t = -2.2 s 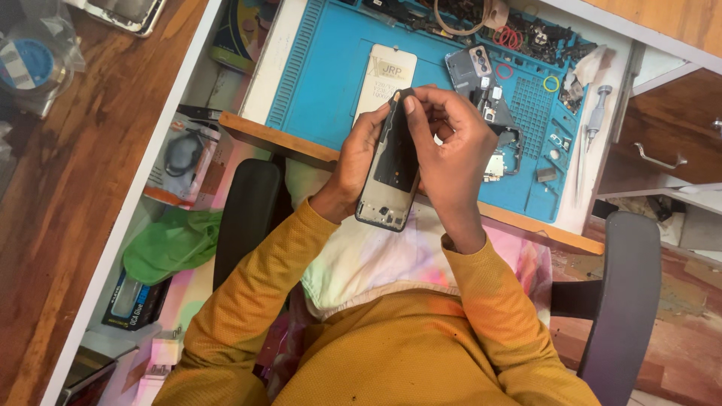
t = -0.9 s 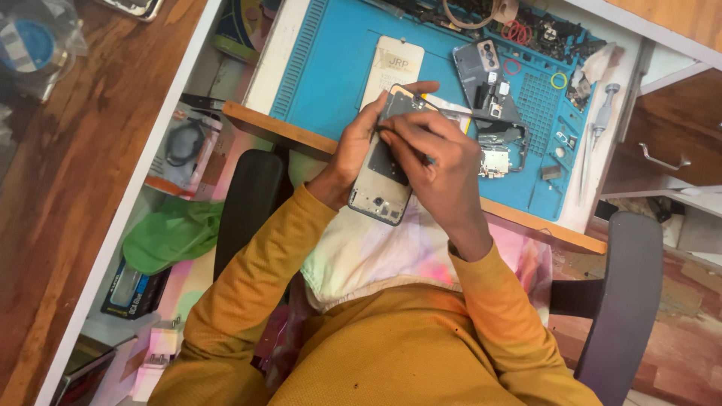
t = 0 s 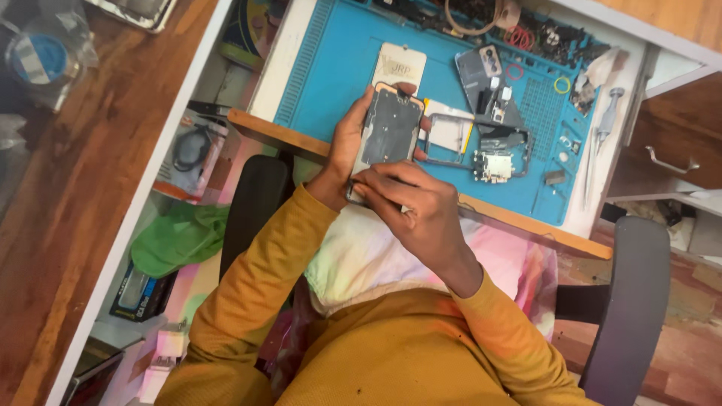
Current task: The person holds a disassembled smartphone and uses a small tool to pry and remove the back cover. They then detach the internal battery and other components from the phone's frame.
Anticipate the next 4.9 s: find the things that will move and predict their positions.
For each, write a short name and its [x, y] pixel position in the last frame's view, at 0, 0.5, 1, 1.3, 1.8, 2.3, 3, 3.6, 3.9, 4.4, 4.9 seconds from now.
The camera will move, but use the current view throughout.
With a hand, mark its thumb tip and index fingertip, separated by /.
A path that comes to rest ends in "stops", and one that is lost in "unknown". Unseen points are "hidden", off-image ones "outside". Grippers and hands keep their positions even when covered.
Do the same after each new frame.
grey and black phone midframe: [387, 144] [390, 146] [391, 141] [394, 141] [393, 145] [391, 151] [407, 201] [441, 139] [436, 149] [423, 152] [418, 151]
small dark pry tool: [354, 183] [361, 185] [366, 185] [364, 195] [368, 200] hidden hidden [528, 143] [481, 112] [416, 107] [413, 114]
left hand: [370, 73]/[419, 79] [375, 80]/[410, 87] [375, 74]/[411, 82] [375, 77]/[415, 85] [371, 84]/[408, 89] [379, 81]/[429, 90] [405, 123]/[453, 106] [450, 187]/[435, 97] [456, 189]/[413, 74] [448, 184]/[419, 85] [441, 166]/[434, 123]
right hand: [362, 189]/[363, 176] [364, 192]/[367, 179] [369, 190]/[374, 177] [377, 196]/[367, 186] [394, 199]/[375, 189] [434, 188]/[406, 171] [455, 167]/[447, 168] [510, 136]/[511, 119] [483, 116]/[481, 100] [422, 119]/[424, 99] [421, 120]/[424, 104]

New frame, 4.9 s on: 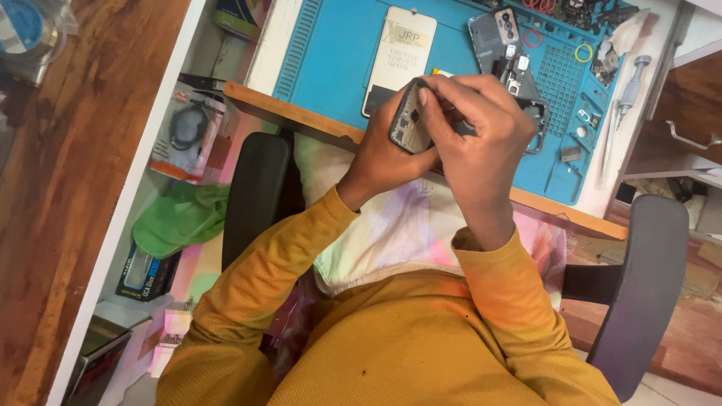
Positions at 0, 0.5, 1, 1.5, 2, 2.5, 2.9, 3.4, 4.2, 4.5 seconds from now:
small dark pry tool: [422, 86] [447, 131] [446, 118] [449, 114] [446, 117] [430, 79] [446, 121] [446, 125] [443, 141] [449, 146]
left hand: [450, 143]/[444, 95] [440, 136]/[439, 94] [451, 138]/[438, 96] [451, 135]/[441, 98] [447, 138]/[439, 98] [451, 140]/[445, 92] [444, 140]/[436, 97] [445, 141]/[436, 97] [439, 144]/[433, 103] [442, 155]/[434, 107]
right hand: [430, 92]/[434, 74] [413, 104]/[420, 93] [422, 87]/[427, 74] [425, 81]/[431, 69] [417, 94]/[420, 80] [428, 84]/[436, 76] [417, 99]/[419, 84] [417, 107]/[422, 91] [407, 127]/[407, 112] [409, 136]/[399, 123]

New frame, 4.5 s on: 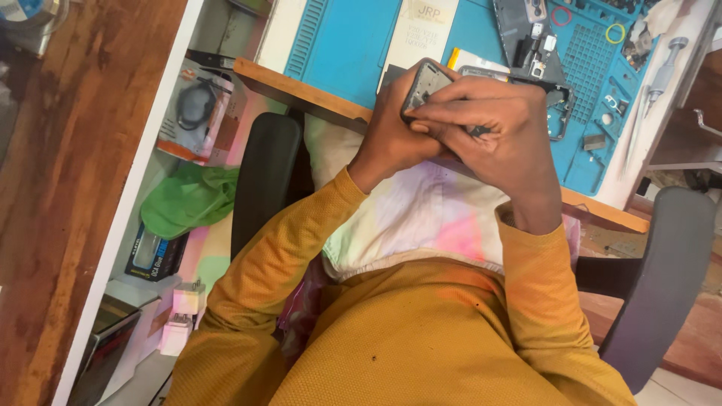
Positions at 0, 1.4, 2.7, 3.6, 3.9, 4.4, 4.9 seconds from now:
grey and black phone midframe: [440, 109] [447, 110] [454, 125] [448, 122] [449, 122] [447, 124] [444, 118]
small dark pry tool: [468, 129] [461, 121] [455, 67] [471, 126] [456, 72] [476, 115] [461, 129]
left hand: [457, 139]/[452, 87] [454, 132]/[456, 85] [471, 136]/[463, 70] [463, 138]/[467, 90] [475, 135]/[466, 81] [473, 139]/[465, 86] [456, 133]/[459, 90]
right hand: [425, 117]/[416, 103] [421, 112]/[424, 96] [460, 76]/[465, 59] [440, 104]/[443, 91] [457, 83]/[465, 67] [447, 83]/[453, 65] [422, 106]/[430, 91]

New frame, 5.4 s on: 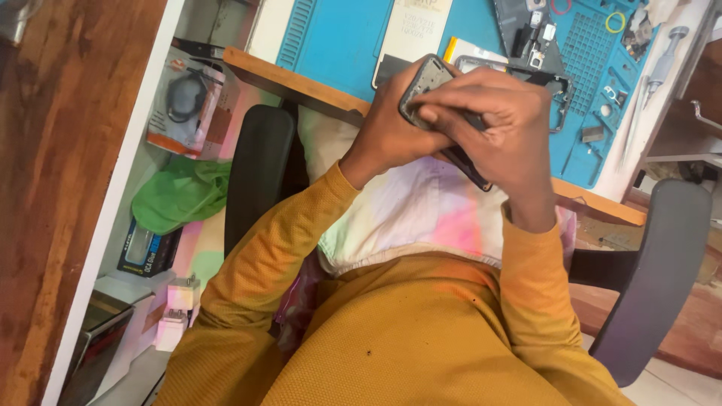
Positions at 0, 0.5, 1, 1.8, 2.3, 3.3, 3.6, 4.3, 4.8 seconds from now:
grey and black phone midframe: [455, 120] [446, 117] [440, 116] [449, 119] [445, 110] [447, 111] [444, 118] [450, 115] [443, 112]
small dark pry tool: [467, 117] [447, 60] [468, 106] [446, 59] [473, 97] [449, 60] [472, 105] [452, 65] [458, 138]
left hand: [458, 131]/[454, 81] [468, 127]/[457, 75] [462, 127]/[450, 87] [469, 127]/[459, 76] [470, 130]/[465, 68] [470, 126]/[462, 62] [472, 132]/[460, 90] [473, 131]/[467, 72] [443, 140]/[448, 76]
right hand: [434, 103]/[428, 90] [449, 66]/[456, 51] [433, 81]/[433, 72] [449, 68]/[457, 50] [445, 66]/[452, 48] [452, 68]/[458, 47] [445, 73]/[447, 52] [457, 76]/[466, 57] [424, 108]/[425, 93]

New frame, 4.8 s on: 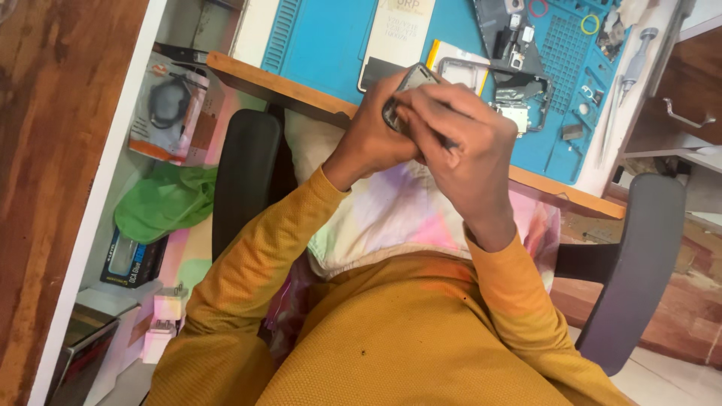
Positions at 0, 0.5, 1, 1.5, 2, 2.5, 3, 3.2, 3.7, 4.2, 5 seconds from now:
grey and black phone midframe: [426, 113] [442, 128] [434, 125] [440, 128] [411, 133] [411, 140] [412, 134] [415, 116] [418, 132] [417, 134] [407, 132]
small dark pry tool: [441, 138] [440, 71] [458, 113] [449, 124] [510, 65] [428, 78] [452, 70] [469, 64] [445, 58] [445, 61] [424, 80]
left hand: [428, 140]/[430, 78] [455, 140]/[446, 81] [446, 140]/[443, 83] [442, 143]/[436, 77] [360, 48]/[428, 46] [390, 46]/[441, 75] [389, 64]/[428, 21] [387, 41]/[445, 21] [410, 59]/[451, 74] [405, 67]/[445, 80] [405, 64]/[446, 106]
right hand: [407, 109]/[408, 94] [442, 81]/[450, 60] [430, 81]/[434, 62] [424, 116]/[422, 100] [510, 80]/[511, 67] [428, 88]/[435, 73] [450, 84]/[458, 64] [468, 71]/[478, 55] [448, 70]/[460, 51] [445, 71]/[456, 56] [426, 86]/[429, 67]

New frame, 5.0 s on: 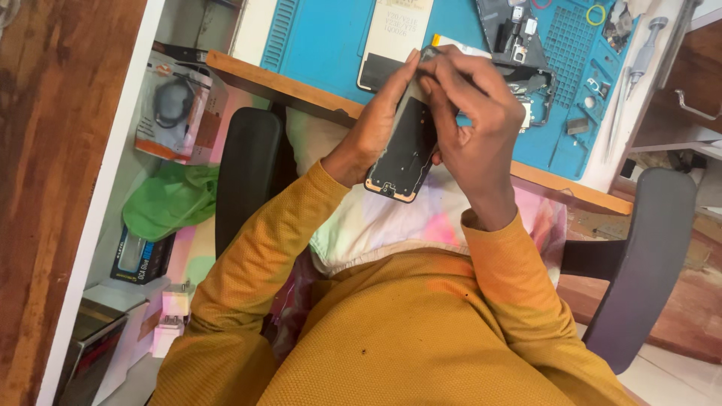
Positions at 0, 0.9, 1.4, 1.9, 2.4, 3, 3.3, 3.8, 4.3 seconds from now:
small dark pry tool: [426, 74] [376, 145] [378, 155] [434, 44] [424, 47] [371, 176] [427, 79] [428, 45] [394, 98]
left hand: [407, 58]/[449, 101] [395, 42]/[440, 51] [395, 43]/[444, 50] [397, 44]/[454, 35] [406, 38]/[458, 23] [398, 40]/[436, 51] [401, 39]/[454, 39] [400, 40]/[458, 29] [391, 46]/[431, 50]
right hand: [429, 81]/[431, 61] [382, 155]/[380, 140] [395, 160]/[385, 146] [437, 47]/[441, 30] [427, 54]/[433, 41] [387, 183]/[380, 172] [424, 97]/[429, 79] [431, 54]/[442, 37] [402, 106]/[408, 89]

